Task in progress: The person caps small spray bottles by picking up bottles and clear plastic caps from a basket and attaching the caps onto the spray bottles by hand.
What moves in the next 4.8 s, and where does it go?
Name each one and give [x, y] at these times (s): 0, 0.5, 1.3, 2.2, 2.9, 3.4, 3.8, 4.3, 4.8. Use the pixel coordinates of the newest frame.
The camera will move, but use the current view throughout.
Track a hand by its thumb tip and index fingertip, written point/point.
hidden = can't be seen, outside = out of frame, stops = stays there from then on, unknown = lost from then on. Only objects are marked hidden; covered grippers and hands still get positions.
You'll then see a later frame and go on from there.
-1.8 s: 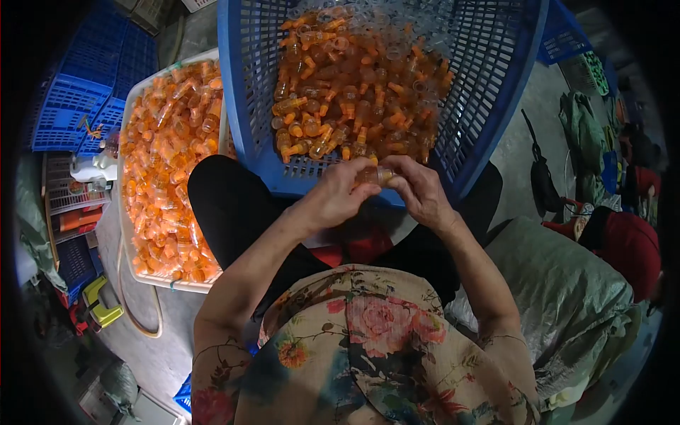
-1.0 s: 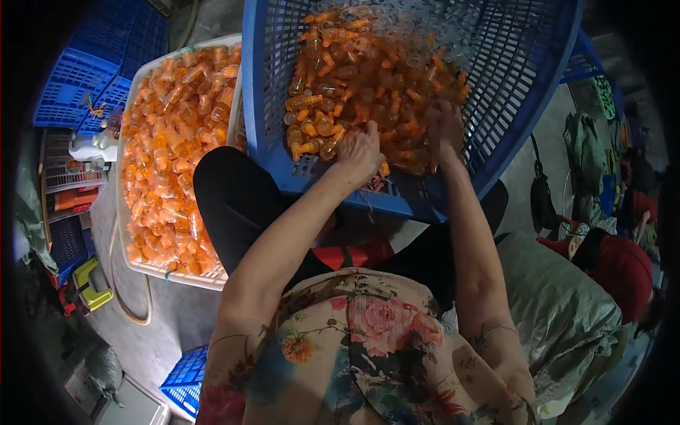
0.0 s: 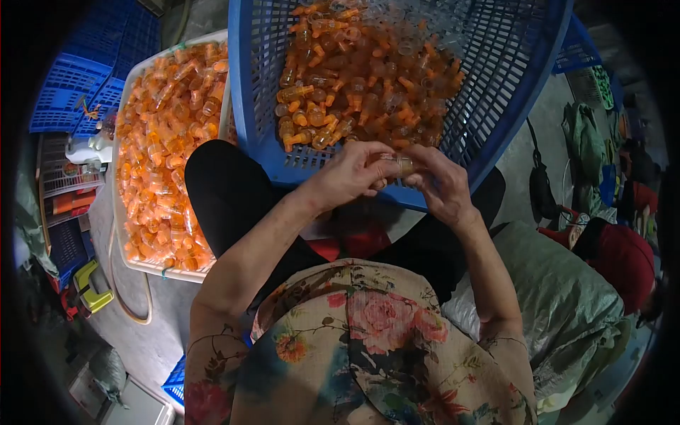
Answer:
small orange spray bottle: hidden hidden [375, 152] [246, 130] hidden hidden hidden hidden hidden
clear plastic cap: hidden hidden [399, 151] [274, 109] hidden hidden hidden hidden hidden
small orange spray bottle: hidden hidden hidden hidden hidden hidden [316, 115] [351, 150] [270, 98]
clear plastic cap: hidden hidden hidden hidden hidden hidden [401, 126] [372, 149] [264, 84]
left hand: [399, 169]/[405, 169] [268, 120]/[287, 79] [378, 139]/[379, 149] [250, 134]/[245, 111] [310, 161]/[308, 136] [340, 103]/[339, 77] [327, 109]/[329, 106] [360, 138]/[369, 147] [287, 102]/[272, 82]
right hand: [409, 176]/[407, 150] [395, 104]/[407, 89] [407, 155]/[404, 138] [411, 126]/[426, 109] [368, 87]/[375, 65] [423, 111]/[428, 102] [409, 151]/[409, 122] [381, 163]/[369, 137] outside

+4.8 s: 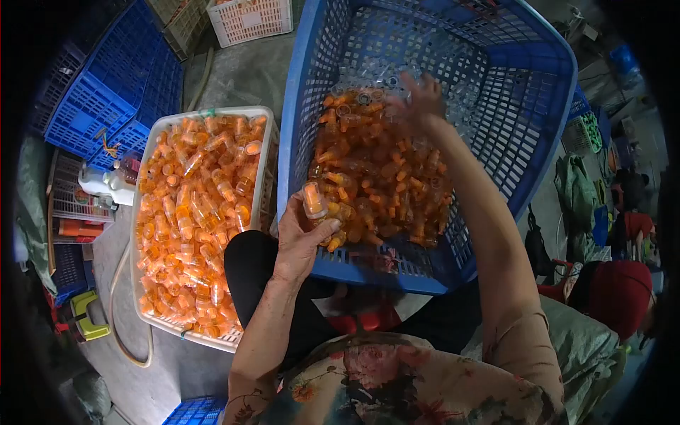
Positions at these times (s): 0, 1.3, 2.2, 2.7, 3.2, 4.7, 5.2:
small orange spray bottle: hidden [368, 247] [384, 285] [376, 291] hidden hidden hidden
clear plastic cap: hidden [397, 240] [398, 281] [388, 290] hidden hidden hidden
left hand: [333, 216]/[317, 192] [376, 250]/[366, 226] [380, 270]/[388, 275] [380, 299]/[387, 282] [361, 233]/[376, 219] [325, 255]/[308, 221] [370, 244]/[365, 227]
right hand: [392, 98]/[404, 74] [412, 242]/[408, 231] [416, 284]/[401, 275] [396, 280]/[380, 277] [412, 226]/[415, 211] [403, 226]/[397, 206] [439, 239]/[436, 228]

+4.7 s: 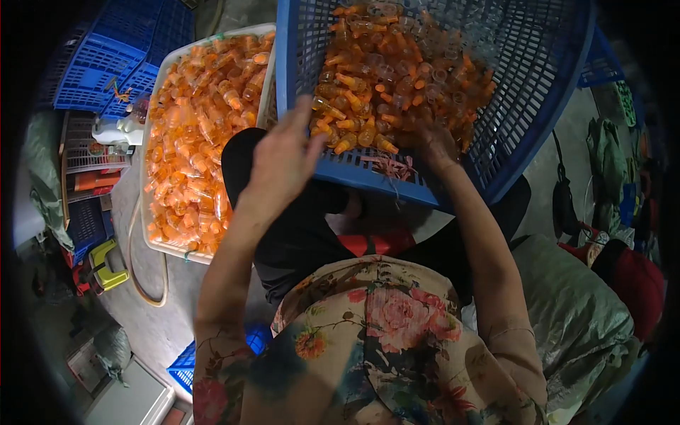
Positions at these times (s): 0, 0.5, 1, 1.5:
small orange spray bottle: hidden [384, 131] [397, 174] [407, 182]
clear plastic cap: hidden [455, 142] [417, 173] [422, 177]
bunch of clear plastic caps: hidden [461, 150] [425, 198] [428, 162]
left hand: [324, 140]/[305, 103] [379, 139]/[375, 124] [392, 165]/[402, 168] [408, 194]/[410, 161]
right hand: [422, 135]/[414, 113] [460, 145]/[457, 134] [434, 179]/[428, 158] [430, 166]/[422, 164]

